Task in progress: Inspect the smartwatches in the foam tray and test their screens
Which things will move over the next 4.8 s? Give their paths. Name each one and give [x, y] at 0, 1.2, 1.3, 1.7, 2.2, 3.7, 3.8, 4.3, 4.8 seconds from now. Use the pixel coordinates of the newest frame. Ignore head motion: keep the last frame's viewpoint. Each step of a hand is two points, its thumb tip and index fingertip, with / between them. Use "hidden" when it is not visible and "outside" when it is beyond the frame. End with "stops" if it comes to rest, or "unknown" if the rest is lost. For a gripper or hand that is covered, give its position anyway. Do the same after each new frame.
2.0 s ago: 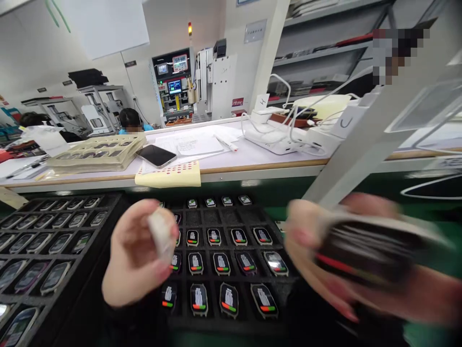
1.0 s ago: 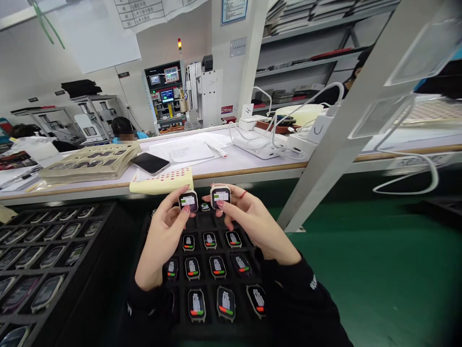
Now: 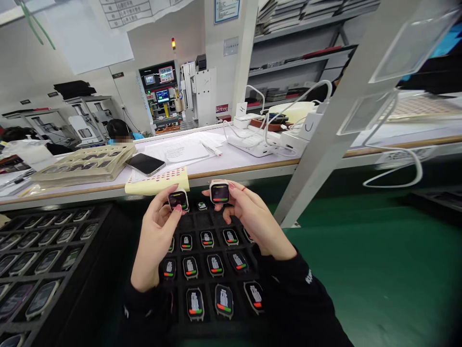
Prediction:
smartwatch body: [178, 200] [174, 200] [174, 199] [172, 200] [178, 200] [183, 215] [185, 220] stops
smartwatch body: [219, 193] [221, 194] [221, 194] [221, 194] [215, 194] [218, 209] [209, 218] [202, 220] [202, 220]
left hand: [183, 205]/[178, 186] [183, 206]/[171, 182] [182, 205]/[170, 182] [181, 205]/[169, 182] [186, 206]/[175, 183] [191, 226]/[183, 203] [190, 229]/[185, 210] [175, 211]/[171, 205] [158, 209]/[152, 206]
right hand: [226, 183]/[211, 183] [225, 184]/[212, 185] [226, 184]/[212, 185] [225, 183]/[212, 184] [211, 202]/[206, 183] [213, 222]/[206, 195] [208, 230]/[201, 210] [205, 199]/[206, 197] [227, 199]/[230, 194]

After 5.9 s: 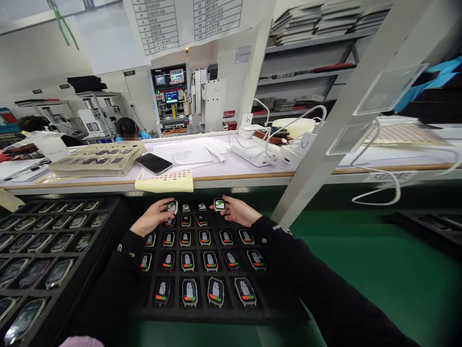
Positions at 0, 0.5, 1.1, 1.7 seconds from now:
smartwatch body: [172, 206] [168, 207] [193, 206] [195, 208]
smartwatch body: [219, 204] [203, 207] [212, 202] [215, 204]
left hand: [176, 212]/[174, 200] [171, 206]/[169, 196] [193, 212]/[193, 195] [198, 215]/[195, 196]
right hand: [216, 197]/[213, 202] [206, 196]/[196, 196] [211, 196]/[204, 192] [208, 199]/[204, 194]

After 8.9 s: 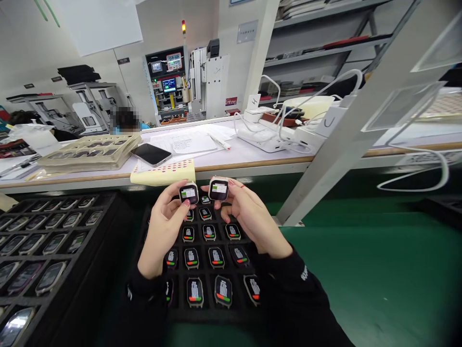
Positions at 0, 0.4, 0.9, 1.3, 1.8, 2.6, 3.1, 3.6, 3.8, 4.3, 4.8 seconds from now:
smartwatch body: [188, 194] [184, 192] [183, 192] [181, 193] [184, 197] [186, 200] [149, 250] [136, 281] [144, 287] [144, 287] hidden
smartwatch body: [219, 190] [221, 188] [219, 189] [218, 188] [215, 194] [215, 194] [256, 232] [287, 292] stops
left hand: [191, 200]/[187, 181] [189, 200]/[180, 180] [193, 200]/[181, 179] [192, 200]/[181, 180] [188, 195]/[184, 184] [192, 199]/[187, 189] [149, 244]/[149, 234] [146, 270]/[147, 270] [152, 267]/[150, 272] [164, 222]/[165, 229] [195, 199]/[190, 195]
right hand: [223, 180]/[212, 181] [226, 181]/[215, 181] [223, 181]/[214, 184] [216, 193]/[212, 179] [212, 192]/[208, 185] [211, 200]/[208, 185] [255, 244]/[244, 215] [289, 297]/[276, 277] [288, 265]/[292, 277] [235, 200]/[232, 203] [215, 199]/[217, 194]

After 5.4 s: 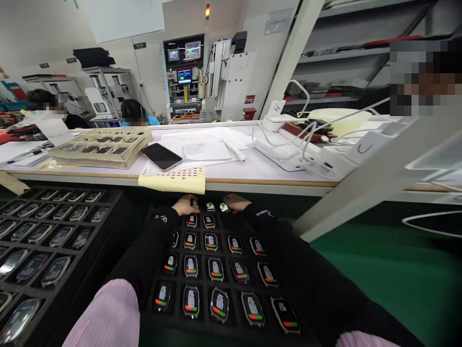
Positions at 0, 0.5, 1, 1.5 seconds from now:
smartwatch body: [194, 203] [202, 217] [226, 243] [218, 237]
smartwatch body: [224, 206] [226, 221] [253, 244] [250, 234]
left hand: [200, 203]/[198, 200] [206, 222]/[204, 206] [222, 241]/[223, 214] [214, 228]/[217, 214]
right hand: [216, 202]/[219, 201] [220, 213]/[220, 218] [243, 239]/[232, 218] [237, 225]/[229, 214]

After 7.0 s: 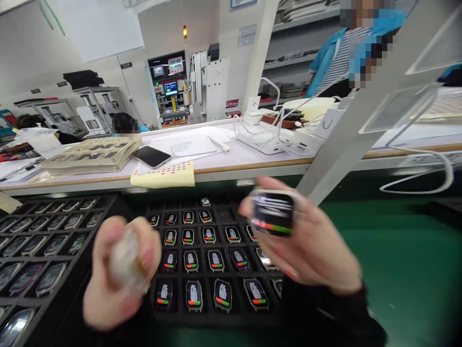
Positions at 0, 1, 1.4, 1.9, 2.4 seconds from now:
smartwatch body: [273, 212] [221, 194] stops
right hand: [258, 208]/[238, 187] [229, 184]/[214, 184] [230, 184]/[216, 185] [229, 184]/[214, 185] [226, 186]/[211, 184]

